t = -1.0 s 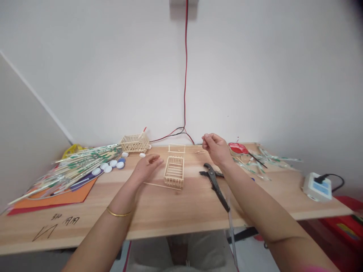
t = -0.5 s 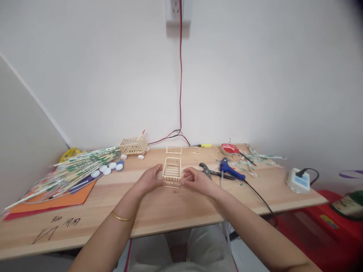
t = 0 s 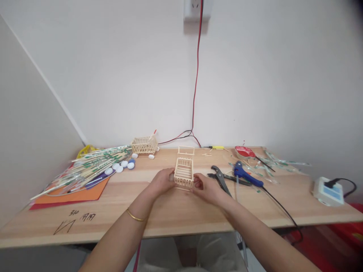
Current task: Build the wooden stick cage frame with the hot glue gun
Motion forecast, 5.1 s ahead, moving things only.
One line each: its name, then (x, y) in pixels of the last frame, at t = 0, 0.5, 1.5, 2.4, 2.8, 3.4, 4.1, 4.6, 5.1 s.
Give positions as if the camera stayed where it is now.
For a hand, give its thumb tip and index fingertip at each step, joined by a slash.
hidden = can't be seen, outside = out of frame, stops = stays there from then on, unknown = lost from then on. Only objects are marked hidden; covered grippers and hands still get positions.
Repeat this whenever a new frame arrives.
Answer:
wooden stick cage frame with handle: (184, 172) (183, 167) (185, 163) (185, 163) (185, 163) (185, 163) (185, 163) (186, 163) (184, 160)
left hand: (176, 184)/(182, 173) (173, 179)/(180, 169) (164, 163)/(162, 172) (241, 226)/(236, 202) (218, 206)/(211, 179) (195, 172)/(193, 179) (191, 164)/(171, 145) (189, 176)/(177, 154) (185, 166)/(172, 150)
right hand: (193, 190)/(192, 181) (191, 184)/(187, 174) (207, 186)/(219, 198) (213, 196)/(208, 193) (190, 193)/(185, 191) (203, 166)/(205, 174) (213, 151)/(212, 155) (208, 153)/(208, 156) (202, 158)/(202, 157)

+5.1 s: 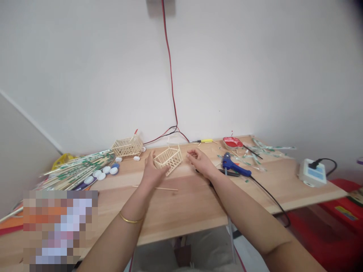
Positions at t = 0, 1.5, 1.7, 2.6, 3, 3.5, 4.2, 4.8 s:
wooden stick cage frame with handle: (168, 159) (174, 156) (175, 156) (165, 151) (164, 152) (163, 146) (165, 144) (155, 143)
left hand: (169, 166)/(155, 151) (160, 159)/(167, 155) (168, 167)/(170, 160) (168, 160)/(162, 154) (168, 160)/(162, 154) (157, 155)/(165, 153) (160, 156)/(168, 152) (149, 153)/(162, 152)
right hand: (187, 155)/(187, 153) (189, 154)/(189, 145) (189, 154)/(189, 146) (178, 154)/(171, 148) (173, 154)/(171, 155) (211, 137)/(210, 139) (174, 148)/(176, 150) (240, 128)/(235, 139)

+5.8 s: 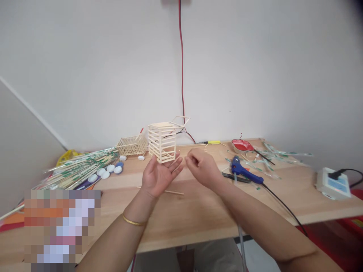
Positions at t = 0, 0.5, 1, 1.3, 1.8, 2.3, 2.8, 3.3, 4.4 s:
wooden stick cage frame with handle: (162, 141) (156, 144) (158, 145) (163, 146) (157, 145) (170, 153) (163, 147) (148, 138) (157, 140)
left hand: (157, 154)/(172, 151) (151, 157)/(172, 154) (153, 159)/(171, 157) (155, 157)/(174, 157) (153, 158)/(174, 156) (163, 166)/(186, 168) (156, 162)/(174, 156) (151, 155)/(158, 146) (160, 160)/(158, 148)
right hand: (185, 160)/(187, 165) (221, 141)/(220, 142) (179, 171)/(178, 165) (186, 161)/(183, 164) (210, 142)/(207, 154) (187, 152)/(186, 151) (198, 148)/(198, 151) (232, 133)/(232, 137) (217, 141)/(215, 146)

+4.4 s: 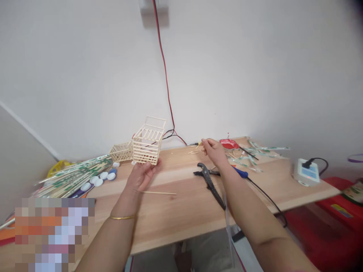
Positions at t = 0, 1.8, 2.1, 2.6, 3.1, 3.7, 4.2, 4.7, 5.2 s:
wooden stick cage frame with handle: (147, 144) (128, 140) (130, 140) (132, 140) (138, 141) (167, 153) (177, 147) (175, 149) (180, 144)
left hand: (150, 162)/(149, 152) (132, 156)/(136, 151) (134, 157)/(138, 153) (135, 157)/(139, 151) (142, 158)/(144, 151) (167, 169)/(166, 159) (173, 173)/(172, 167) (175, 170)/(176, 171) (174, 172)/(171, 177)

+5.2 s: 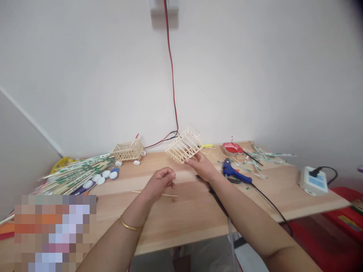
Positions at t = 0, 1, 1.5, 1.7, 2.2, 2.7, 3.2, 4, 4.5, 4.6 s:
wooden stick cage frame with handle: (184, 146) (196, 140) (188, 147) (179, 153) (182, 150) (183, 149) (174, 156) (157, 151) (163, 152) (164, 153)
left hand: (177, 175)/(174, 179) (159, 162)/(163, 160) (177, 174)/(176, 166) (179, 177)/(178, 172) (174, 172)/(173, 178) (156, 160)/(157, 158) (169, 169)/(167, 159) (149, 158)/(159, 157) (154, 160)/(165, 160) (155, 160)/(166, 160)
right hand: (186, 161)/(185, 151) (202, 149)/(193, 147) (198, 156)/(187, 155) (190, 166)/(180, 164) (187, 164)/(182, 157) (187, 161)/(185, 153) (179, 170)/(179, 163) (183, 164)/(190, 169) (180, 168)/(179, 169) (179, 169)/(179, 169)

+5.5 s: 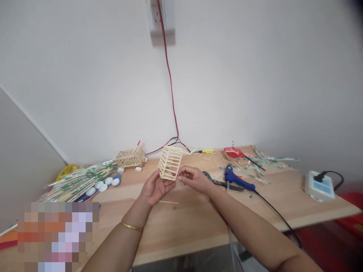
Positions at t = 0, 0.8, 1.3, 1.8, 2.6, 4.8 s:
wooden stick cage frame with handle: (170, 162) (168, 165) (173, 173) (169, 170) (170, 171) (171, 174)
left hand: (161, 169)/(170, 169) (158, 170)/(161, 163) (161, 174)/(167, 169) (162, 186)/(157, 160) (166, 187)/(160, 166) (144, 165)/(145, 166)
right hand: (178, 178)/(178, 177) (189, 174)/(189, 167) (186, 185)/(183, 157) (181, 176)/(178, 153) (182, 177)/(175, 158) (203, 157)/(209, 166)

